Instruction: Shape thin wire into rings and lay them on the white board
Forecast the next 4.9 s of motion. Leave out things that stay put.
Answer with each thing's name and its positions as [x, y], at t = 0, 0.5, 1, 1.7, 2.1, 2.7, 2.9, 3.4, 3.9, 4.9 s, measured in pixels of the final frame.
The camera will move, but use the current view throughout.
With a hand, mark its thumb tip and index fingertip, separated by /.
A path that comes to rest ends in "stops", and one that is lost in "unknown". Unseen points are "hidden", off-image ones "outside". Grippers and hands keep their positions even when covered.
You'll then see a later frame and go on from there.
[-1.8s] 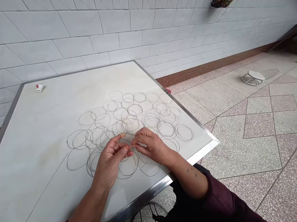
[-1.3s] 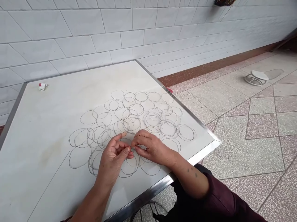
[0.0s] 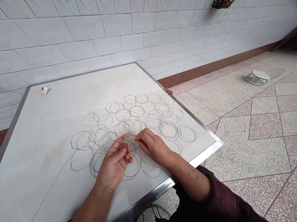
thin wire ring: [136, 153] [136, 153] [136, 150] [136, 145] [136, 143] [137, 159] [138, 161] [140, 164] [141, 161] [136, 145]
left hand: [127, 147]/[127, 136] [127, 147]/[126, 136] [128, 150]/[122, 135] [128, 147]/[121, 132] [131, 149]/[123, 133] [130, 145]/[128, 134] [133, 147]/[131, 136] [134, 153]/[135, 138] [134, 153]/[135, 136] [128, 149]/[121, 130]
right hand: [139, 141]/[137, 143] [139, 141]/[135, 142] [141, 138]/[137, 139] [143, 135]/[142, 135] [143, 133]/[142, 133] [135, 146]/[133, 150] [135, 149]/[133, 153] [136, 153]/[137, 149] [136, 149]/[135, 154] [132, 170]/[140, 122]

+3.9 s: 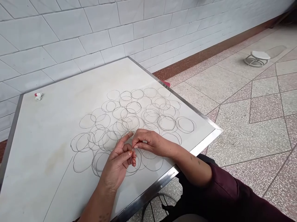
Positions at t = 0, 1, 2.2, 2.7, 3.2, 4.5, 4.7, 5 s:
thin wire ring: [140, 157] [133, 142] [134, 139] [134, 140] [128, 137] [127, 138] stops
left hand: [132, 150]/[132, 134] [125, 147]/[117, 129] [126, 146]/[119, 131] [126, 147]/[121, 132] [121, 145]/[112, 131] [120, 144]/[112, 132] [117, 141]/[109, 131] [114, 141]/[108, 131]
right hand: [134, 147]/[133, 151] [132, 167]/[134, 119] [131, 158]/[130, 125] [132, 160]/[130, 126] [135, 156]/[132, 124] [139, 130]/[140, 132] [138, 130]/[137, 133] [136, 131]/[135, 134]

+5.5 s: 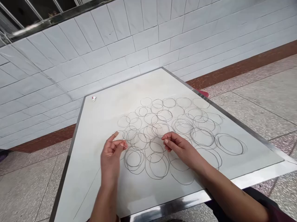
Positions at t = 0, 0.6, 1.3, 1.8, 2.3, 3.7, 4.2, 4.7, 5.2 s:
thin wire ring: [132, 139] [109, 133] [110, 130] [109, 129] [110, 128] [134, 139] [146, 148] [149, 147] [152, 150]
left hand: [123, 142]/[117, 133] [102, 130]/[100, 129] [105, 131]/[103, 126] [104, 132]/[103, 125] [105, 131]/[105, 123] [133, 139]/[130, 121] [144, 143]/[138, 126] [143, 137]/[141, 126] [146, 139]/[144, 129]
right hand: [165, 140]/[163, 141] [161, 144]/[161, 146] [161, 144]/[161, 147] [161, 144]/[160, 147] [161, 144]/[160, 147] [145, 140]/[140, 135] [146, 140]/[145, 140] [150, 138]/[146, 140] [150, 142]/[148, 144]

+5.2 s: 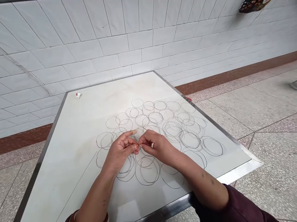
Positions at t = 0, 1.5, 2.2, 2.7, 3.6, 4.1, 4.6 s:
thin wire ring: [144, 154] [146, 156] [147, 156] [148, 158] [154, 157] [155, 156] [139, 143]
left hand: [139, 143]/[137, 131] [141, 149]/[140, 155] [142, 149]/[142, 157] [143, 150]/[144, 157] [146, 154]/[146, 160] [146, 158]/[147, 163] [133, 144]/[132, 147]
right hand: [143, 146]/[141, 148] [143, 149]/[143, 146] [145, 146]/[143, 149] [145, 149]/[142, 151] [148, 154]/[146, 151] [150, 149]/[147, 152] [136, 151]/[141, 149]

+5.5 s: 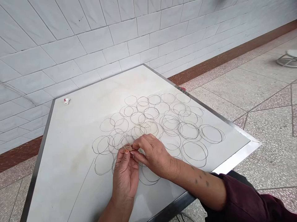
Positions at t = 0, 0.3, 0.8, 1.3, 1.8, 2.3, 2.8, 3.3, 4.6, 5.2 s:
thin wire ring: [135, 146] [133, 145] [133, 142] [134, 141] [140, 143] [141, 144] [138, 143] [136, 143] hidden [98, 132]
left hand: [129, 149]/[128, 150] [128, 149]/[126, 152] [128, 148]/[125, 149] [127, 149]/[126, 152] [131, 151]/[134, 156] [132, 151]/[136, 156] [131, 150]/[134, 156] [123, 146]/[129, 149] unknown
right hand: [133, 149]/[135, 151] [134, 149]/[133, 152] [133, 152]/[130, 153] [132, 168]/[135, 123] [137, 168]/[135, 126] [138, 167]/[134, 130] [135, 166]/[133, 132] [135, 160]/[135, 123] [137, 150]/[132, 134] [138, 149]/[132, 141]

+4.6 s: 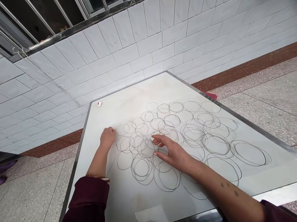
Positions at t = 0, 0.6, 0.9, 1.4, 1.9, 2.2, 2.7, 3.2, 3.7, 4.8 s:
length of thin wire: [111, 165] [111, 165] [111, 165] outside outside outside hidden hidden hidden hidden
right hand: [157, 153]/[153, 137] [157, 152]/[152, 144] [153, 179]/[145, 174] outside outside outside outside outside outside outside

